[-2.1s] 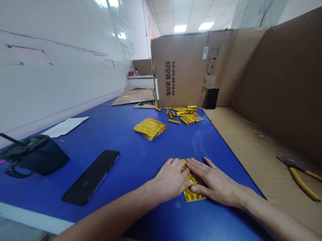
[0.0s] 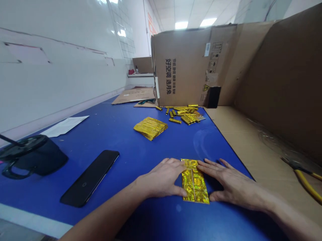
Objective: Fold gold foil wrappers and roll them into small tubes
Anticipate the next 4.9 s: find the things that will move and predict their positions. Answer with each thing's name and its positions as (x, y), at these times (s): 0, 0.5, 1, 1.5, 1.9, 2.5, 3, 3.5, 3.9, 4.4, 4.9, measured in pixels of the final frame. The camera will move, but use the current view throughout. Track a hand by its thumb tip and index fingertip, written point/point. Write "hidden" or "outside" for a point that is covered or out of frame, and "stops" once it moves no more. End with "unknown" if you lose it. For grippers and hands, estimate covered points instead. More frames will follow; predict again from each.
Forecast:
gold foil wrapper: (194, 181) (191, 172) (191, 168) (190, 166) (192, 166) (192, 169) stops
left hand: (187, 195)/(189, 169) (191, 195)/(187, 163) (190, 189)/(191, 169) (187, 179)/(188, 176) (188, 175)/(190, 175) (184, 172)/(186, 174) (184, 176)/(186, 170) (185, 177)/(189, 169) (185, 177)/(191, 175) (186, 177)/(188, 175) (188, 178)/(188, 177)
right hand: (210, 199)/(196, 165) (204, 192)/(196, 178) (202, 175)/(199, 178) (205, 177)/(198, 179) (202, 173)/(200, 175) (201, 172)/(203, 176) (202, 172)/(202, 175) (203, 173)/(199, 169) (202, 173)/(199, 175) (203, 175)/(203, 179) (203, 175)/(203, 179)

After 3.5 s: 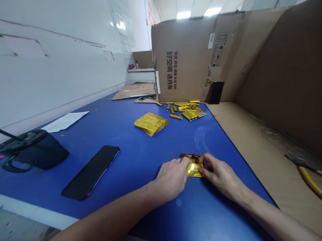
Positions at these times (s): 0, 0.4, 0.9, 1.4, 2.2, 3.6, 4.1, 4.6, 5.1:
gold foil wrapper: (194, 166) (193, 164) (193, 164) (193, 164) (189, 156) (191, 158) stops
left hand: (185, 172)/(189, 165) (186, 172)/(191, 170) (186, 172)/(188, 170) (188, 173)/(188, 173) (192, 181)/(190, 164) unknown
right hand: (203, 168)/(200, 164) (203, 168)/(199, 170) (204, 171)/(203, 175) (204, 170)/(204, 174) (193, 189)/(187, 175) (196, 177)/(192, 155) (193, 189)/(189, 163) (195, 196)/(190, 160) (195, 198)/(192, 161)

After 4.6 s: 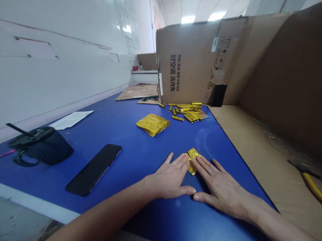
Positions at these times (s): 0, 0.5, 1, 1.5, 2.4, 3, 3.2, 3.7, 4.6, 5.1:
gold foil wrapper: (193, 161) (193, 161) (193, 164) (192, 165) (192, 167) (194, 167) (190, 162) (184, 163) (188, 161) (185, 167)
left hand: (197, 194)/(193, 161) (196, 198)/(196, 163) (194, 199)/(198, 171) (198, 200)/(198, 171) (205, 212)/(201, 174) (207, 226)/(202, 174) (208, 227)/(207, 172) (210, 228)/(202, 174) (211, 238)/(206, 179) (203, 215)/(204, 178)
right hand: (195, 199)/(191, 163) (195, 200)/(192, 164) (199, 175)/(195, 171) (202, 171)/(197, 171) (202, 172)/(192, 166) (201, 166)/(196, 157) (188, 179)/(180, 165) (185, 170)/(180, 157) (189, 163)/(187, 148) (175, 156)/(178, 140)

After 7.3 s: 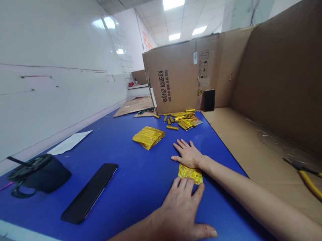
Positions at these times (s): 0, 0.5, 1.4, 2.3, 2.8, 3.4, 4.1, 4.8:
left hand: (222, 240)/(205, 186) (203, 214)/(193, 171) (202, 235)/(199, 181) (205, 239)/(198, 180) (205, 239)/(198, 180) outside/(208, 183) outside/(208, 189) outside/(207, 185)

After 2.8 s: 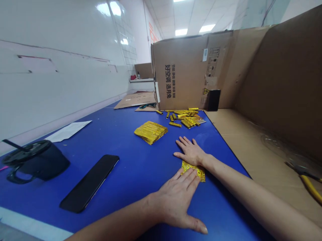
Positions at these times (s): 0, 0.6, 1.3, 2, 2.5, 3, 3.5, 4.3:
gold foil wrapper: (194, 171) (192, 170) (189, 170) (189, 167) (193, 168) (192, 166) (192, 165) (192, 163)
left hand: (209, 235)/(201, 178) outside/(211, 181) outside/(212, 187) outside/(211, 183) (190, 177)/(194, 175) (189, 176)/(191, 177) stops

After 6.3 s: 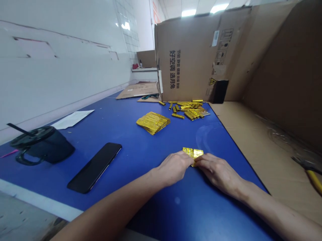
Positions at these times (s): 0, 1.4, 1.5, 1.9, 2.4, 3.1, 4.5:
right hand: (200, 166)/(194, 169) (201, 156)/(195, 150) (199, 156)/(193, 148) (197, 155)/(189, 147) (199, 170)/(195, 171) (198, 169)/(192, 166) (200, 162)/(198, 164)

